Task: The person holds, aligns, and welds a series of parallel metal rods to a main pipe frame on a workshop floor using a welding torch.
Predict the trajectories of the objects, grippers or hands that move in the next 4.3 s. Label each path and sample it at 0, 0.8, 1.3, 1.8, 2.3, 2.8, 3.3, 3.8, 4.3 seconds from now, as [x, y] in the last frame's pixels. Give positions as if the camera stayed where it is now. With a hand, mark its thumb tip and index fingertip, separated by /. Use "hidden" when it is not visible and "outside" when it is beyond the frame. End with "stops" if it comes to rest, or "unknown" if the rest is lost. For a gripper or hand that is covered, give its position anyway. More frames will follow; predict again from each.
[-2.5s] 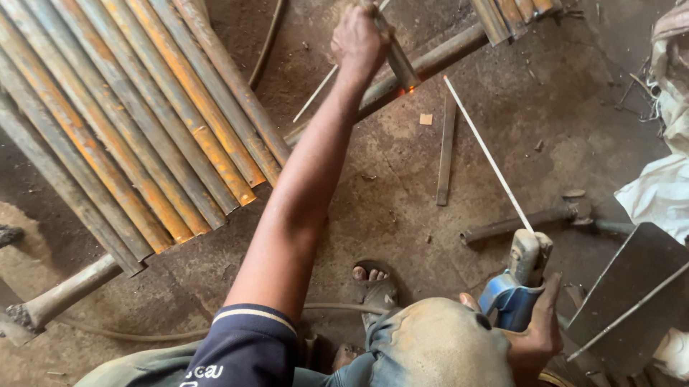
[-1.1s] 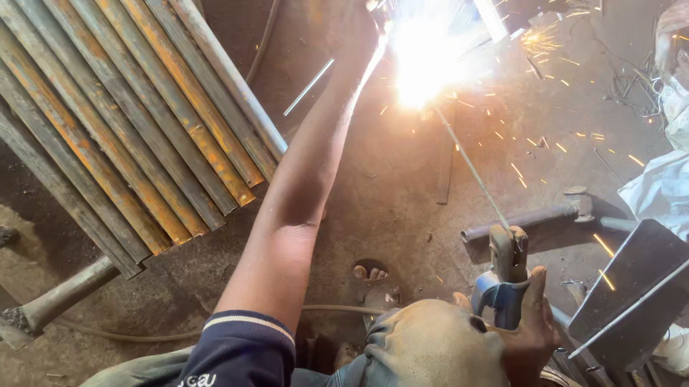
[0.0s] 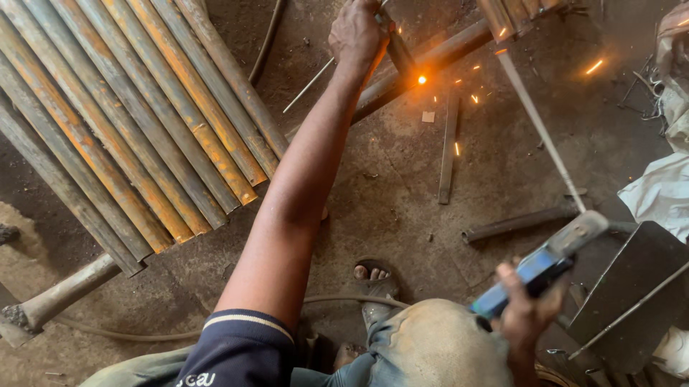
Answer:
blue electrode holder with welding rod: [535, 269] [481, 189] stops
thin loose welding rod: [328, 65] [268, 106] [230, 132] [295, 99] [337, 83] [348, 86] [357, 118] [353, 191] [369, 171]
gray steel pipe: [396, 48] [464, 29] stops
brownish steel pipe: [233, 75] [260, 99] [275, 112] [319, 86] [362, 72] [380, 73] [378, 63] [375, 63] [348, 55]
small rusty metal disc: hidden [316, 208] [314, 208] [325, 202] [397, 130] [401, 104] [403, 102] [401, 104] hidden
right hand: [505, 271]/[536, 253] [361, 202]/[369, 184] [327, 208]/[320, 199] [333, 207]/[330, 195] [381, 130]/[392, 120] [389, 103]/[402, 92] [390, 101]/[402, 94] [390, 102]/[402, 96] [457, 140]/[490, 125]

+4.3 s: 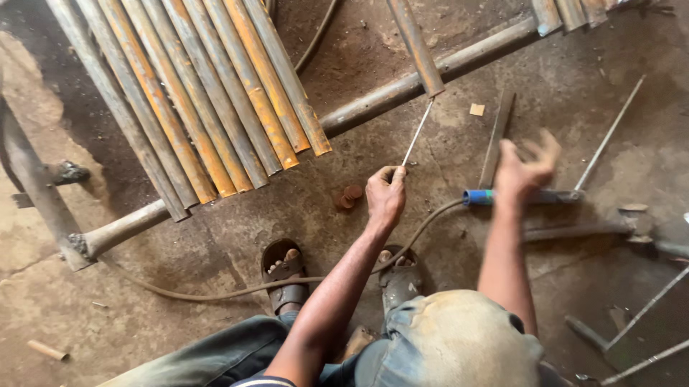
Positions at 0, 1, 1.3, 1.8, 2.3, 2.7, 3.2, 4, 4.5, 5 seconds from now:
blue electrode holder with welding rod: [522, 197] [590, 306] [521, 299] [514, 294] [512, 292] [511, 292] [523, 294] [552, 307] [540, 297] [537, 291]
thin loose welding rod: [407, 161] [411, 153] [409, 155] [411, 155] [407, 158] [410, 158] [409, 157] [380, 55] [369, 42] [383, 31]
brownish steel pipe: [416, 47] [416, 47] [416, 47] [416, 47] [416, 47] [416, 47] [416, 47] [407, 41] [440, 37] [453, 40]
left hand: [402, 166]/[400, 169] [405, 166]/[407, 170] [405, 165]/[407, 170] [406, 165]/[408, 170] [404, 169]/[410, 178] [406, 167]/[411, 178] [404, 170]/[407, 174] [408, 39]/[401, 34] [436, 7]/outside [450, 6]/outside
right hand: [505, 141]/[544, 128] [523, 319]/[614, 294] [486, 322]/[557, 299] [493, 324]/[537, 305] [503, 326]/[538, 297] [509, 330]/[532, 306] [487, 320]/[555, 299] [535, 335]/[583, 306] [535, 327]/[576, 301] [522, 320]/[573, 297]

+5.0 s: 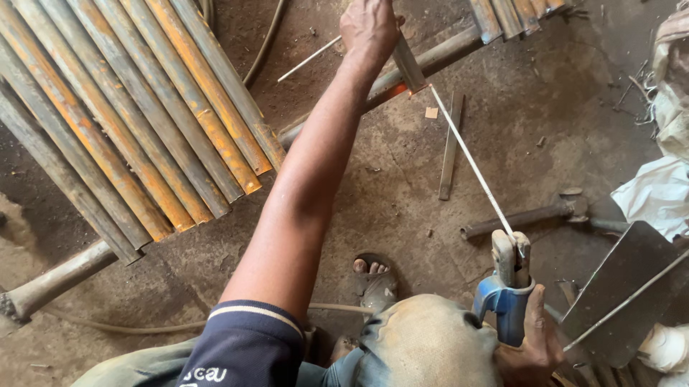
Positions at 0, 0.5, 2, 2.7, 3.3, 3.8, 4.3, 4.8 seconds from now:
blue electrode holder with welding rod: [508, 288] [508, 288] [505, 290] [538, 274] [485, 200] [490, 194] stops
thin loose welding rod: [334, 43] [333, 53] [324, 92] [333, 87] [259, 107] [185, 128] [273, 105] [326, 92]
brownish steel pipe: [403, 52] [401, 52] [397, 44] [398, 53] [437, 52] [482, 50] stops
steel pipe with rusty end: [229, 84] [229, 84] [229, 84] [229, 84] [229, 84] [263, 118] [296, 109] [352, 90]
small rusty metal disc: hidden hidden hidden hidden hidden [313, 200] [353, 187] [385, 144]
left hand: [397, 18]/[383, 6] [385, 22]/[377, 13] [382, 19]/[371, 10] [388, 30]/[376, 11] unknown
right hand: [497, 317]/[540, 290] [493, 314]/[543, 288] [498, 317]/[541, 290] [506, 288]/[563, 264] [469, 202]/[494, 193] [328, 207]/[309, 188] [342, 200]/[344, 183] [378, 151]/[389, 135]

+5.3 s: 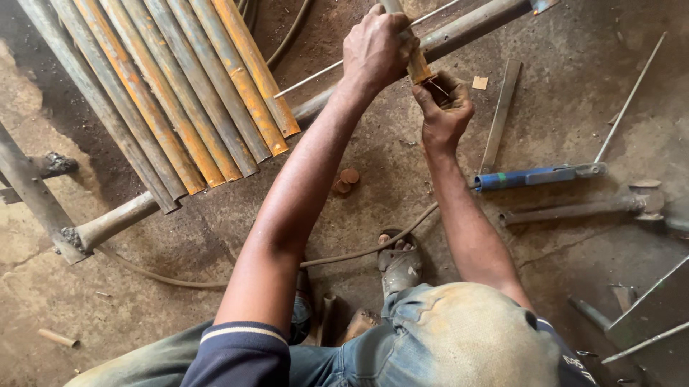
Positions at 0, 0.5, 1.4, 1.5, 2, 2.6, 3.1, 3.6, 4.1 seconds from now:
thin loose welding rod: [368, 51] [374, 96] [356, 130] [358, 128] [360, 127] [357, 116] outside [377, 37] [356, 31]
steel pipe with rusty end: [407, 43] [411, 36] [405, 34] [408, 32] [407, 34] [406, 33] [404, 26] outside outside
flat metal bar: [500, 117] [500, 117] [500, 117] [500, 117] [500, 117] [500, 117] [514, 107] [568, 98] [482, 118]
small rusty metal disc: [428, 83] [432, 81] [429, 82] [431, 80] [431, 82] [449, 95] [446, 154] stops
left hand: [415, 38]/[407, 26] [379, 102]/[374, 94] [362, 136]/[359, 139] [362, 137]/[359, 139] [363, 137]/[358, 139] [359, 127]/[360, 134] outside/[398, 4] outside outside
right hand: [417, 85]/[436, 71] [421, 83]/[438, 74] [432, 75]/[434, 65] [435, 70]/[439, 65] [439, 72]/[438, 64] [442, 82]/[447, 73] [491, 126]/[506, 121] [539, 123]/[547, 113] [494, 148]/[503, 123]

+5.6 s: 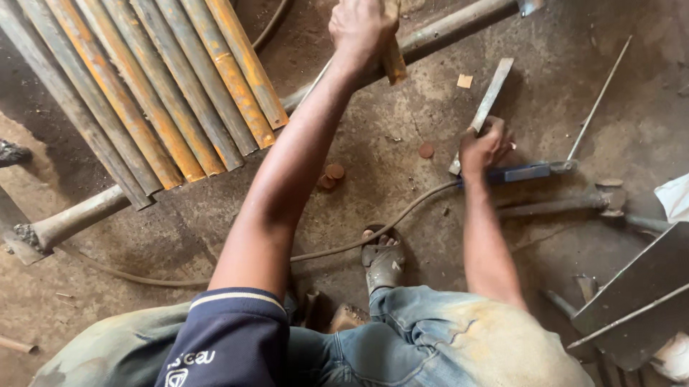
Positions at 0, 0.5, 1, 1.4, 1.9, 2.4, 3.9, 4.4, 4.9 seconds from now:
blue electrode holder with welding rod: [519, 173] [519, 173] [519, 173] [519, 173] [519, 173] [519, 173] [480, 300] [476, 296] [475, 293]
thin loose welding rod: [323, 73] [322, 83] [380, 116] [362, 146] [357, 162] [369, 145] [383, 138] stops
steel pipe with rusty end: [388, 45] [399, 46] [401, 38] [399, 32] [399, 40] [399, 37] [384, 33] stops
small rusty metal disc: [426, 151] [429, 157] [428, 116] [417, 75] [416, 78] [415, 75] hidden hidden hidden
left hand: [389, 3]/[373, 3] [394, 9]/[375, 6] [380, 129]/[373, 130] [360, 153]/[358, 155] [368, 145]/[366, 147] [370, 144]/[369, 146] [377, 147]/[377, 156] stops
right hand: [473, 116]/[493, 111] [424, 148]/[428, 148] [425, 114]/[431, 108] [408, 77]/[425, 71] [405, 79]/[422, 73] [402, 74]/[421, 68] [463, 308]/[523, 292] [456, 307]/[516, 290] [449, 306]/[516, 288]

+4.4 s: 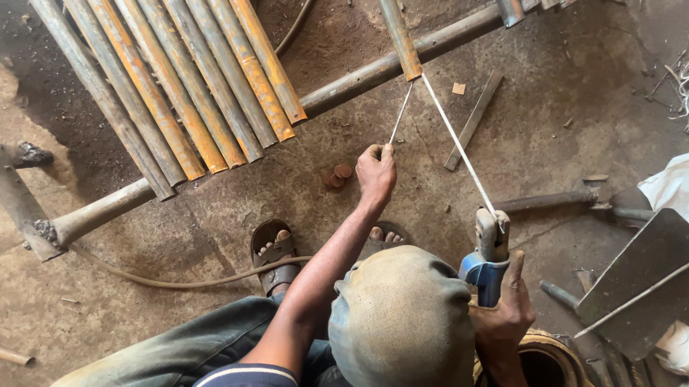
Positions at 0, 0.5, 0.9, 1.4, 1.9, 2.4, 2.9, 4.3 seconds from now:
blue electrode holder with welding rod: [489, 258] [488, 255] [486, 255] [487, 255] [492, 257] [523, 263] [516, 262] [507, 254]
thin loose welding rod: [394, 134] [395, 135] [393, 136] [391, 138] [393, 133] [376, 9] [350, 48] [354, 46]
steel pipe with rusty end: [401, 40] [401, 40] [401, 40] [401, 40] [401, 40] [396, 32] [417, 33] [425, 33]
left hand: [388, 143]/[389, 153] [389, 145]/[390, 154] [389, 145]/[389, 154] [389, 149]/[387, 161] [388, 143]/[387, 152] [383, 27]/[379, 32] [410, 7]/outside [421, 2]/outside
right hand: [469, 278]/[523, 254] [463, 277]/[523, 252] [471, 275]/[516, 253] [457, 278]/[521, 252] [468, 275]/[528, 254] [487, 275]/[558, 266] [483, 274]/[553, 256] [490, 272]/[544, 253]

